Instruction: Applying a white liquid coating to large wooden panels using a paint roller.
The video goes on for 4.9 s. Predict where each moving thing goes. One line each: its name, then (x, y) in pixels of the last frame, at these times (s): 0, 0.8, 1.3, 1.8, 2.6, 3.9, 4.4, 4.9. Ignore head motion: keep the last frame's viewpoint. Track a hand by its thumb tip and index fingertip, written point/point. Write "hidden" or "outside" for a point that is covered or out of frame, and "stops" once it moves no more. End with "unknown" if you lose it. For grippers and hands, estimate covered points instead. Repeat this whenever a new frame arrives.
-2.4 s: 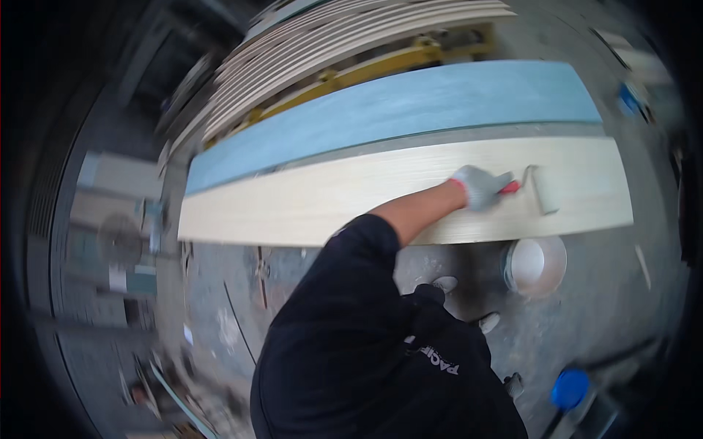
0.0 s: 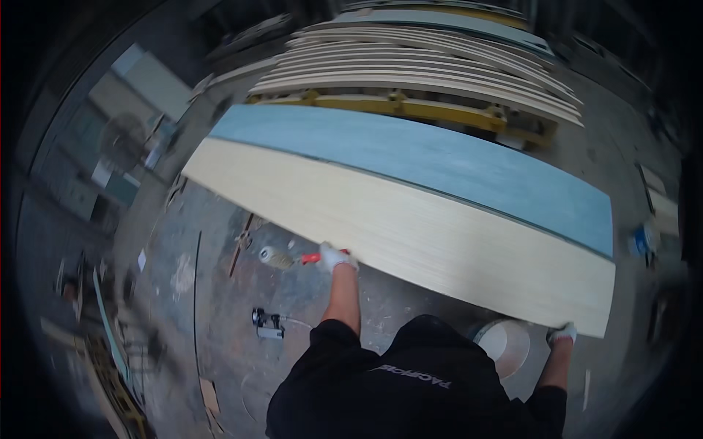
paint roller with red handle: (286, 259) (290, 248) (290, 248) (295, 261) (535, 377) (483, 338) stops
long pale wooden panel: (401, 228) (387, 219) (385, 213) (394, 229) (544, 284) stops
left hand: (326, 241)/(322, 247) (331, 234)/(329, 243) (331, 235)/(329, 245) (333, 246)/(331, 252) (504, 374)/(515, 356) (483, 334)/(481, 326) stops
right hand: (569, 317)/(565, 308) (579, 316)/(576, 311) (578, 314)/(576, 309) (596, 327)/(582, 335) outside (440, 402)/(444, 404) stops

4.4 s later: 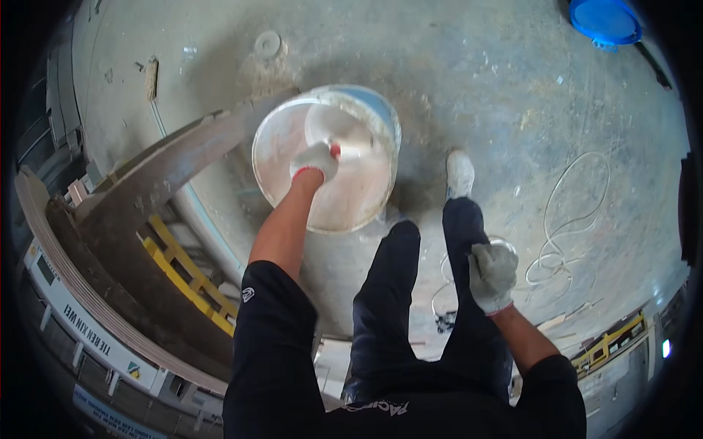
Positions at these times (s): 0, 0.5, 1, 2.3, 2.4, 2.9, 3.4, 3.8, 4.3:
paint roller with red handle: (349, 150) (346, 148) (344, 158) (330, 202) (332, 182) (281, 246) (318, 251) (209, 437) (129, 386)
left hand: (334, 162)/(328, 158) (336, 177)/(331, 169) (328, 176)/(323, 170) (355, 256)/(341, 255) (364, 238)/(350, 238) (351, 289)/(344, 277) (359, 279)/(362, 267) (266, 431)/outside (171, 402)/(171, 393)
right hand: (473, 255)/(476, 246) (478, 259)/(481, 249) (473, 257)/(476, 249) (536, 249)/(540, 243) (547, 255)/(551, 250) (566, 296)/(567, 293) (559, 309)/(560, 308) (567, 298)/(569, 294) (553, 287)/(554, 277)

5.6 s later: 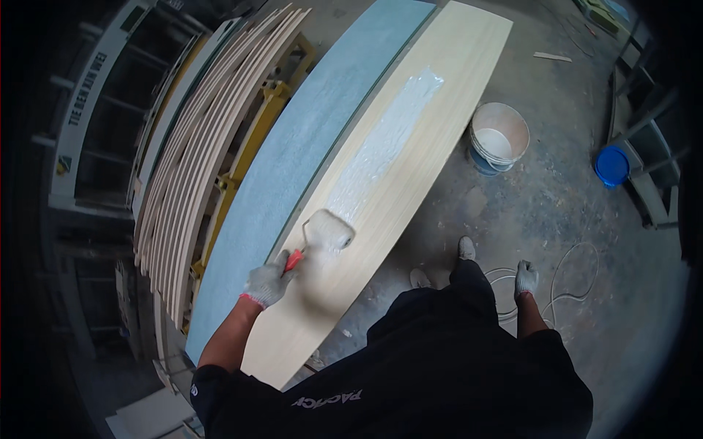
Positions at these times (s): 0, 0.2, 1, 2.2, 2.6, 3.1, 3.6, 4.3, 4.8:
paint roller with red handle: (321, 236) (390, 134) (345, 164) (416, 47) (456, 14) (473, 13) (478, 20) (498, 15) (466, 63)
left hand: (294, 271)/(286, 253) (357, 162)/(347, 158) (316, 194)/(308, 172) (400, 57)/(392, 45) (440, 26)/(434, 16) (458, 30)/(451, 20) (464, 30)/(454, 22) (486, 29)/(476, 20) (451, 73)/(443, 57)
right hand: (522, 260)/(521, 263) (528, 292)/(525, 296) (538, 223)/(534, 228) (564, 152)/(559, 155) (565, 164)/(561, 169) (558, 149)/(554, 154) (561, 165)/(557, 170) (562, 177)/(557, 181) (567, 184)/(563, 188)

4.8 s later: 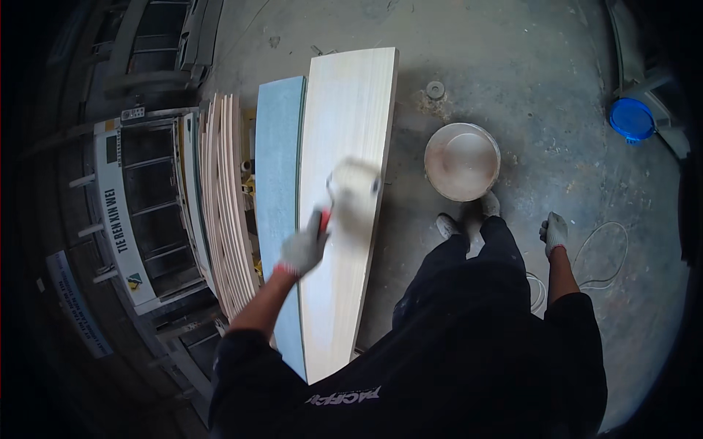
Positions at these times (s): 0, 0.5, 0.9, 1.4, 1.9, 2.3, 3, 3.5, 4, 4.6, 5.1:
paint roller with red handle: (348, 185) (348, 234) (323, 313) (369, 99) (356, 78) (339, 62) (384, 68) (356, 94) (344, 63) (356, 143) (358, 126)
left hand: (328, 234)/(318, 208) (342, 276)/(328, 257) (347, 351)/(339, 350) (407, 124)/(415, 132) (382, 84)/(399, 96) (371, 72)/(387, 84) (421, 82)/(433, 97) (412, 131)/(408, 149) (349, 107)/(329, 97) (338, 191)/(325, 171) (337, 177)/(324, 155)
right hand: (552, 211)/(548, 212) (563, 218)/(560, 221) (560, 198)/(559, 205) (583, 96)/(584, 105) (554, 42)/(556, 49) (547, 44)/(548, 52) (559, 56)/(559, 62) (552, 66)/(553, 73) (570, 71)/(569, 77) (577, 172)/(573, 179) (569, 161)/(564, 167)

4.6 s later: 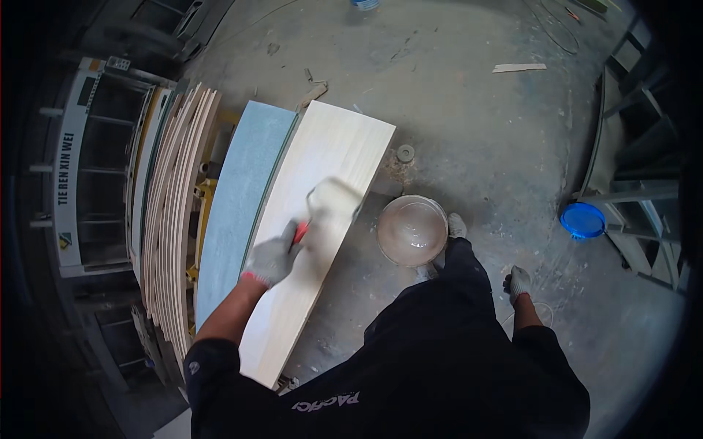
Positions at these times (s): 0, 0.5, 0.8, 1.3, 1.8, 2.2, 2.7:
paint roller with red handle: (328, 204) (336, 190) (351, 152) (249, 283) (293, 134) (277, 192) (287, 163)
left hand: (301, 245)/(293, 221) (305, 234)/(297, 207) (325, 194)/(315, 172) (240, 324)/(228, 308) (271, 170)/(264, 155) (256, 228)/(249, 211) (258, 195)/(251, 181)
right hand: (515, 264)/(510, 268) (511, 253)/(505, 257) (506, 241)/(501, 245) (498, 223)/(495, 227) (517, 250)/(514, 253) (510, 240)/(506, 245) (507, 240)/(503, 244)

